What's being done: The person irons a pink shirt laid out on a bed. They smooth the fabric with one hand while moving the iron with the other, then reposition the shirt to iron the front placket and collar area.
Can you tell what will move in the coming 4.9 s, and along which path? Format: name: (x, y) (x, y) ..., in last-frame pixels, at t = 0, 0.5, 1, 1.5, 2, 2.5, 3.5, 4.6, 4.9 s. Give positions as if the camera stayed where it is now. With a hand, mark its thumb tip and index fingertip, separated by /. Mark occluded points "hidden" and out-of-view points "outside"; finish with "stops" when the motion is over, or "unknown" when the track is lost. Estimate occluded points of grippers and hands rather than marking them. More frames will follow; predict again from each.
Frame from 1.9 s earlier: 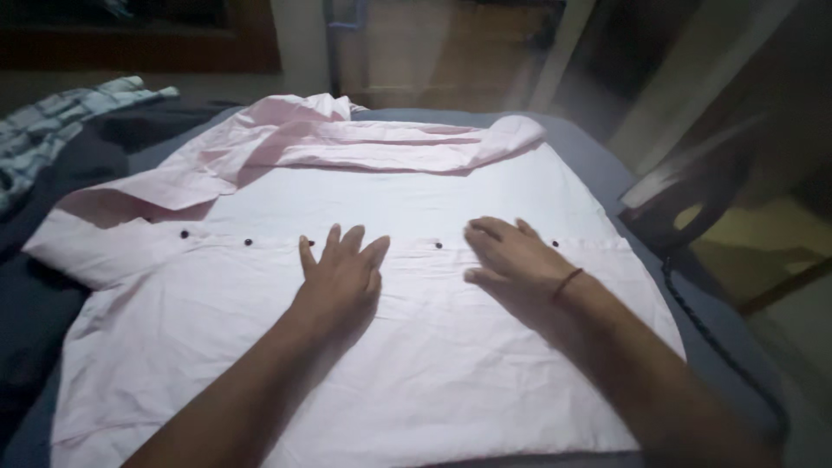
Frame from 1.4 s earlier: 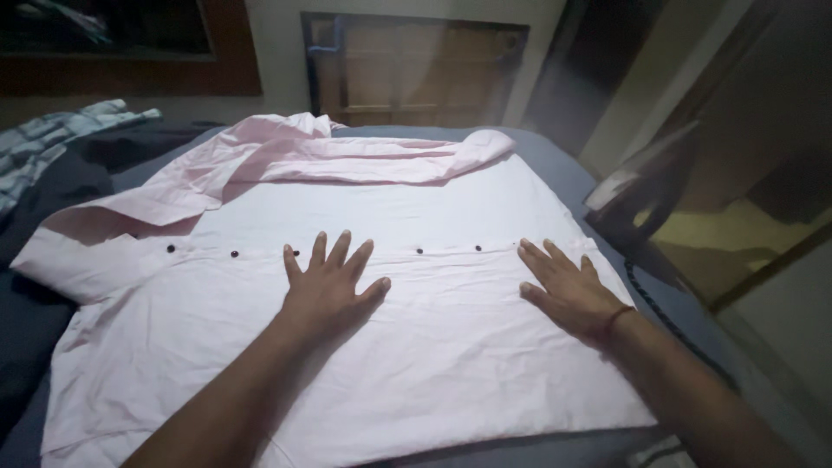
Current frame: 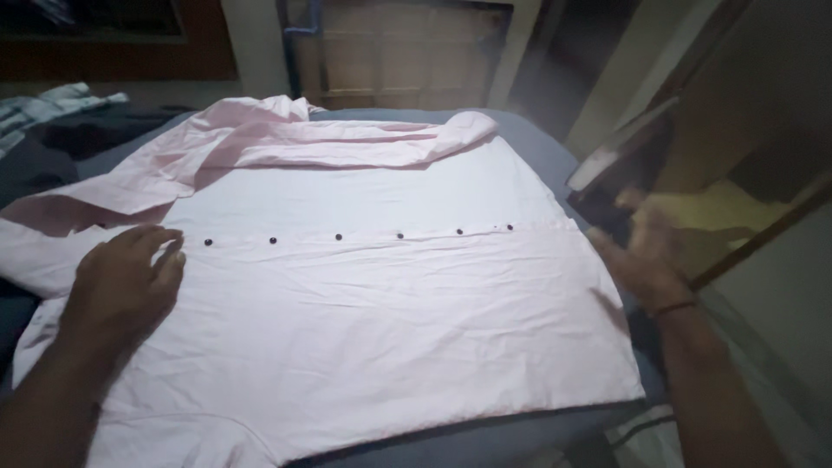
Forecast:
black clothes iron: (624, 169) (623, 167) (594, 280) (553, 312) (546, 289) (547, 286) (554, 313) (532, 289) (536, 293)
left hand: (171, 260)/(168, 243) (188, 258)/(188, 239) (299, 301)/(306, 268) (414, 345)/(407, 270) stops
right hand: (595, 242)/(626, 207) (637, 185)/(649, 193) (625, 254)/(632, 260) (547, 286)/(529, 249) (551, 255)/(541, 237) (540, 250)/(531, 234) (542, 271)/(534, 250) (523, 255)/(517, 230) (527, 260)/(524, 239)

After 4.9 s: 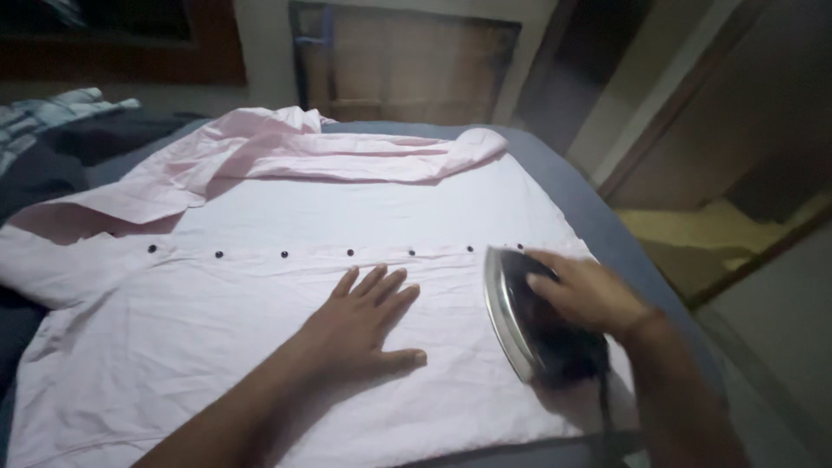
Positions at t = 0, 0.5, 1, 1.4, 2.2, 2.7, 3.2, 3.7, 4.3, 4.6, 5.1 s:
black clothes iron: (542, 317) (537, 312) (579, 311) (599, 338) (614, 314) (650, 378) (625, 353) (612, 336) stops
left hand: (418, 365)/(412, 288) (415, 364)/(411, 287) (415, 360)/(413, 283) (413, 359)/(413, 283) (410, 359)/(411, 286) (410, 359)/(410, 284) (408, 360)/(407, 285) (413, 355)/(411, 285) (557, 339)/(555, 329) (551, 342)/(542, 331) (552, 332)/(547, 328)
right hand: (532, 282)/(529, 261) (530, 278)/(526, 257) (568, 277)/(563, 258) (596, 288)/(591, 274) (617, 269)/(609, 258) (647, 324)/(638, 309) (620, 307)/(619, 292) (601, 290)/(595, 277) (610, 291)/(599, 274) stops

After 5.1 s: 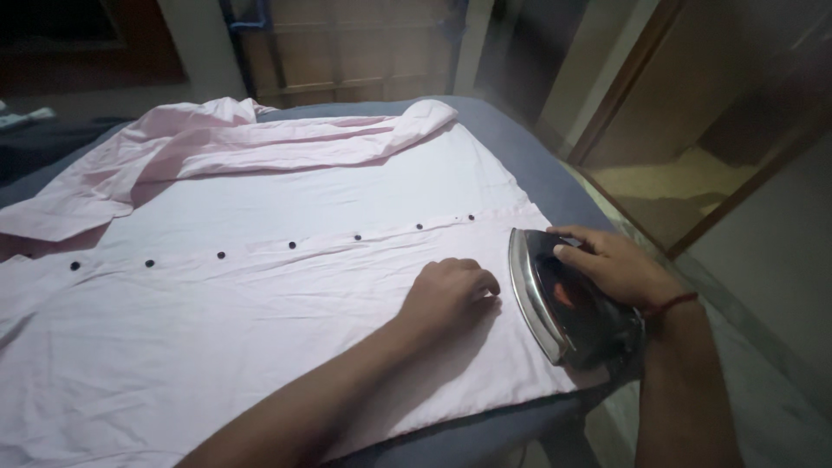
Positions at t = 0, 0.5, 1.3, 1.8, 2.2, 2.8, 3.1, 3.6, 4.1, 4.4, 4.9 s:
black clothes iron: (569, 299) (569, 297) (573, 325) (529, 304) (488, 281) (495, 317) (457, 313) (414, 279) (448, 343) (380, 302) (391, 322)
left hand: (496, 308)/(492, 304) (495, 294)/(496, 289) (305, 335)/(287, 345) outside (286, 416)/(279, 350) (272, 421)/(266, 355) (269, 422)/(263, 352) (260, 427)/(253, 356) (257, 429)/(249, 360) (255, 426)/(247, 361) (253, 418)/(243, 361)
right hand: (560, 253)/(554, 238) (559, 252)/(552, 236) (553, 276)/(547, 262) (503, 260)/(500, 238) (469, 237)/(465, 222) (460, 290)/(449, 251) (431, 291)/(413, 256) (385, 242)/(387, 218) (406, 314)/(400, 278) (343, 272)/(345, 245) (351, 285)/(352, 257)

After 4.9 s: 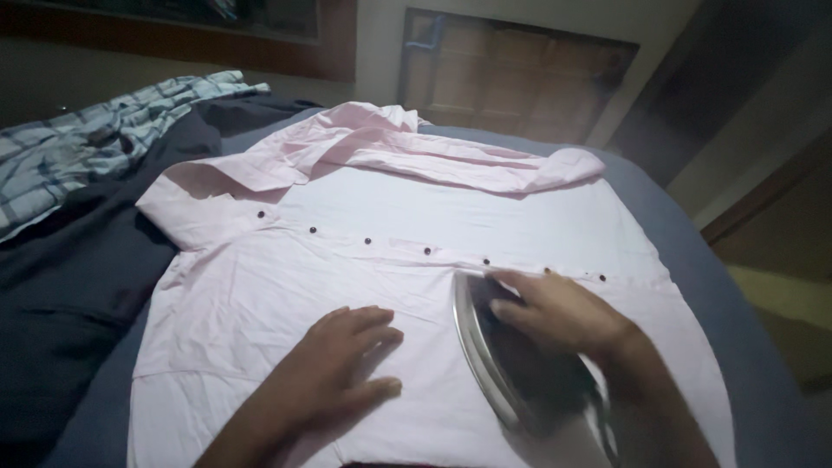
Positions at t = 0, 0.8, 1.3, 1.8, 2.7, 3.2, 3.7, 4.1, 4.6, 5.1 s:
black clothes iron: (523, 354) (474, 345) (454, 337) (434, 345) (406, 333) (424, 325) (472, 319) (470, 338) (482, 358) (531, 339)
left hand: (390, 389)/(391, 337) (379, 360)/(381, 333) (474, 301)/(461, 267) (461, 327)/(440, 318) (424, 316)/(416, 305) (450, 303)/(442, 297) (503, 304)/(490, 298) (500, 327)/(487, 317) (508, 358)/(494, 345) (568, 335)/(553, 326)
right hand: (498, 306)/(498, 281) (450, 296)/(447, 274) (507, 283)/(501, 272) (520, 321)/(510, 296) (523, 322)/(512, 298) (529, 323)/(516, 298) (533, 322)/(519, 296) (539, 321)/(528, 290) (549, 313)/(541, 286) (580, 302)/(572, 292)

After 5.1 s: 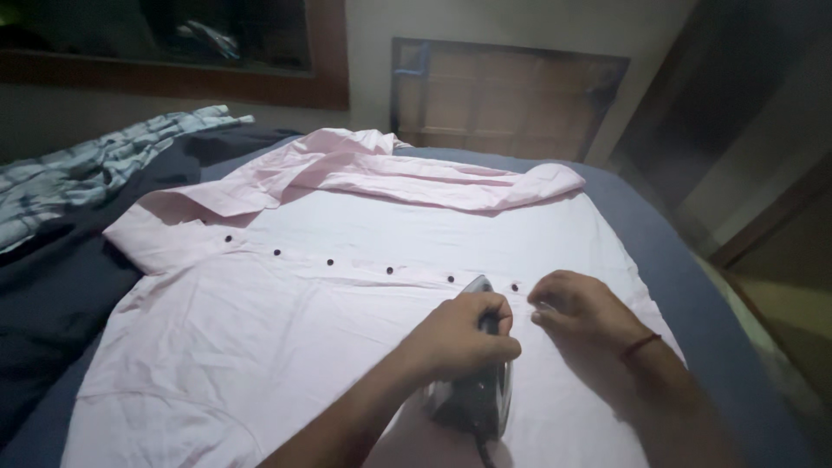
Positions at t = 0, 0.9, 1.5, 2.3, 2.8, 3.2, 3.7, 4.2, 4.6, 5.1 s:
black clothes iron: (472, 361) (438, 357) (421, 349) (379, 326) (286, 282) (285, 371) (270, 375) (214, 349) (238, 379) (231, 374)
left hand: (511, 356)/(497, 346) (467, 321)/(450, 310) (451, 314)/(412, 276) (399, 284)/(359, 246) (299, 235)/(262, 215) (300, 331)/(277, 292) (287, 324)/(254, 300) (234, 299)/(195, 281) (261, 325)/(220, 309) (143, 396)/(98, 373)
right hand: (533, 318)/(528, 307) (531, 311)/(528, 294) (517, 313)/(515, 286) (511, 308)/(511, 291) (504, 314)/(508, 296) (513, 314)/(513, 292) (507, 316)/(507, 295) (511, 319)/(510, 295) (511, 320)/(507, 296) (476, 329)/(466, 287)

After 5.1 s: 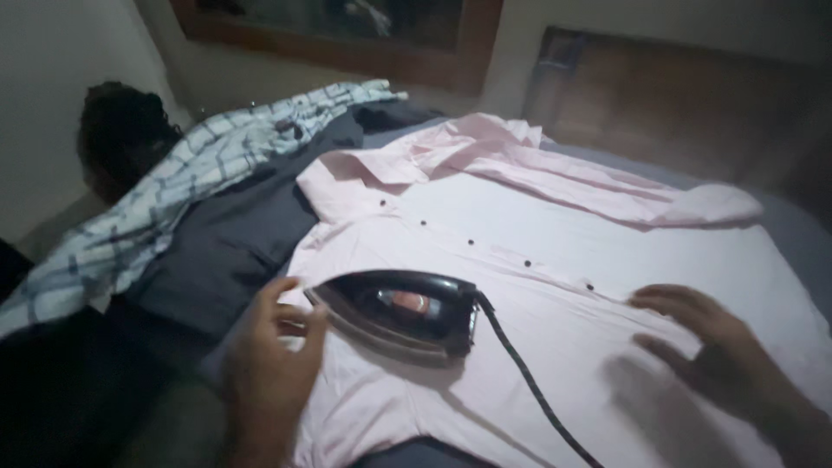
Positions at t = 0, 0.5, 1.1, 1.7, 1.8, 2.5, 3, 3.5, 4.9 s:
black clothes iron: (397, 316) (379, 313) (356, 309) (402, 281) (397, 273) (382, 271) (371, 272) (448, 297) (408, 257)
left hand: (335, 313)/(304, 285) (282, 305)/(273, 277) (275, 300)/(261, 287) (307, 237)/(289, 220) (321, 211)/(298, 201) (319, 200)/(302, 186) (307, 211)/(315, 186) (314, 207)/(311, 182) (356, 182)/(356, 174)
right hand: (629, 345)/(628, 302) (378, 296)/(353, 264) (338, 290)/(320, 254) (382, 244)/(379, 231) (378, 236)/(374, 222) (363, 237)/(357, 213) (351, 243)/(345, 217) (425, 256)/(421, 229) (394, 214)/(406, 207)

